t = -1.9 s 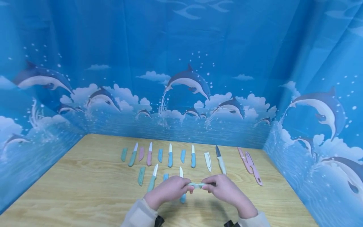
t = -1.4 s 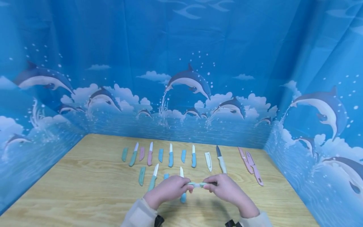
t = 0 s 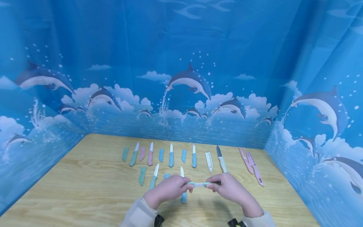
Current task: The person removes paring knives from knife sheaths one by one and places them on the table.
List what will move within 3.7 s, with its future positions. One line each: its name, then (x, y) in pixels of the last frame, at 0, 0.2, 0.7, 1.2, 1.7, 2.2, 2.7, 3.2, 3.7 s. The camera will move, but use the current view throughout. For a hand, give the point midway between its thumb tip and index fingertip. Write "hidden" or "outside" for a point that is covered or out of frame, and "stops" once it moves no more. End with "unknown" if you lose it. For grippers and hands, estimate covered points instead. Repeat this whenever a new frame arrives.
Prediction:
green paring knife with white blade: (204, 185) (205, 185) (205, 184) (206, 185) (207, 185) (208, 185) (209, 185) (211, 183) (217, 175)
green knife sheath: (190, 183) (190, 184) (190, 183) (190, 183) (190, 183) (190, 183) (189, 183) (188, 181) (184, 176)
left hand: (192, 190) (192, 190) (192, 189) (192, 189) (192, 189) (191, 190) (191, 189) (189, 188) (187, 182)
right hand: (205, 186) (205, 186) (206, 186) (207, 186) (208, 186) (208, 186) (210, 186) (212, 184) (220, 179)

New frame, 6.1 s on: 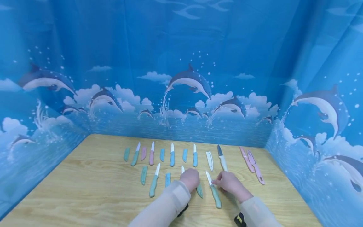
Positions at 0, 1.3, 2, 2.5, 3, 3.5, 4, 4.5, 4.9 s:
pink paring knife with white blade: (247, 160) (247, 160) (243, 160) (244, 158) (246, 157) (231, 162) (222, 175) (215, 178) (211, 183)
small pink knife sheath: (243, 152) (243, 152) (240, 153) (239, 151) (239, 150) (220, 155) (213, 171) (207, 176) (203, 181)
left hand: (194, 181) (195, 183) (195, 182) (195, 182) (198, 173) (206, 163) (210, 168) (208, 177) (203, 184)
right hand: (215, 183) (240, 158) (245, 164) unknown

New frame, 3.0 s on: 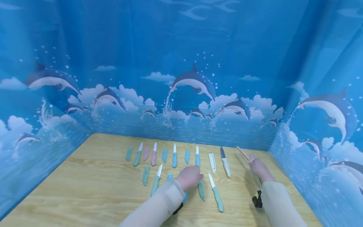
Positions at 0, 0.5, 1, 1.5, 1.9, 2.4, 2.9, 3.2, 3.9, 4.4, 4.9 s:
pink paring knife with white blade: (250, 160) (235, 166) (225, 179) (219, 182) (214, 187) (211, 189) (212, 191) (212, 191) (213, 191) stops
small pink knife sheath: (243, 153) (224, 158) (216, 175) (210, 179) (206, 184) (203, 188) (204, 191) stops
left hand: (200, 175) (209, 165) (213, 171) (211, 180) (205, 187) (202, 193) (203, 196) stops
right hand: (250, 165) (236, 169) (223, 180) (218, 185) (213, 189) (209, 193) (210, 194) stops

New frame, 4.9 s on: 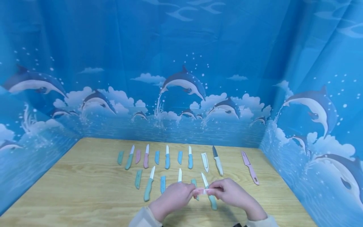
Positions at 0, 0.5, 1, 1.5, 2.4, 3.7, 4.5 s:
pink paring knife with white blade: (208, 190) (208, 190) (209, 191) (209, 191) (212, 190) (214, 191) (217, 190)
right hand: (206, 193) (207, 193) (208, 193) (209, 193) (212, 193) (214, 193) (216, 193)

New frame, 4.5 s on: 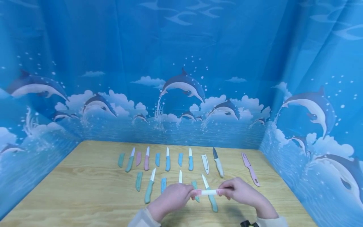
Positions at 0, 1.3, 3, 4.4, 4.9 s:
pink paring knife with white blade: (217, 192) (239, 170) (239, 190) (237, 193) (237, 193)
small pink knife sheath: (196, 192) (196, 173) (221, 195) hidden hidden
left hand: (195, 197) (196, 176) (220, 194) unknown
right hand: (216, 194) (238, 172) (239, 192) (253, 180) unknown

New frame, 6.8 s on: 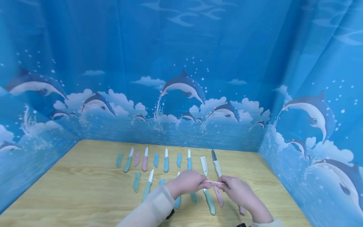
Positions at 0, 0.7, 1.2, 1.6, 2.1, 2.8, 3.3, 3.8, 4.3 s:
pink knife with dark blade: (216, 183) (205, 191) (204, 191) (205, 192) (205, 192) (206, 192) (207, 192) (209, 192) (210, 191)
pink slotted knife sheath: (207, 182) (196, 190) (195, 191) (194, 191) (193, 192) stops
left hand: (207, 189) (195, 199) (194, 199) (195, 199) (193, 199) stops
right hand: (216, 187) (205, 194) (204, 194) (206, 195) (207, 195) (209, 195) (211, 194) (213, 194) (214, 193)

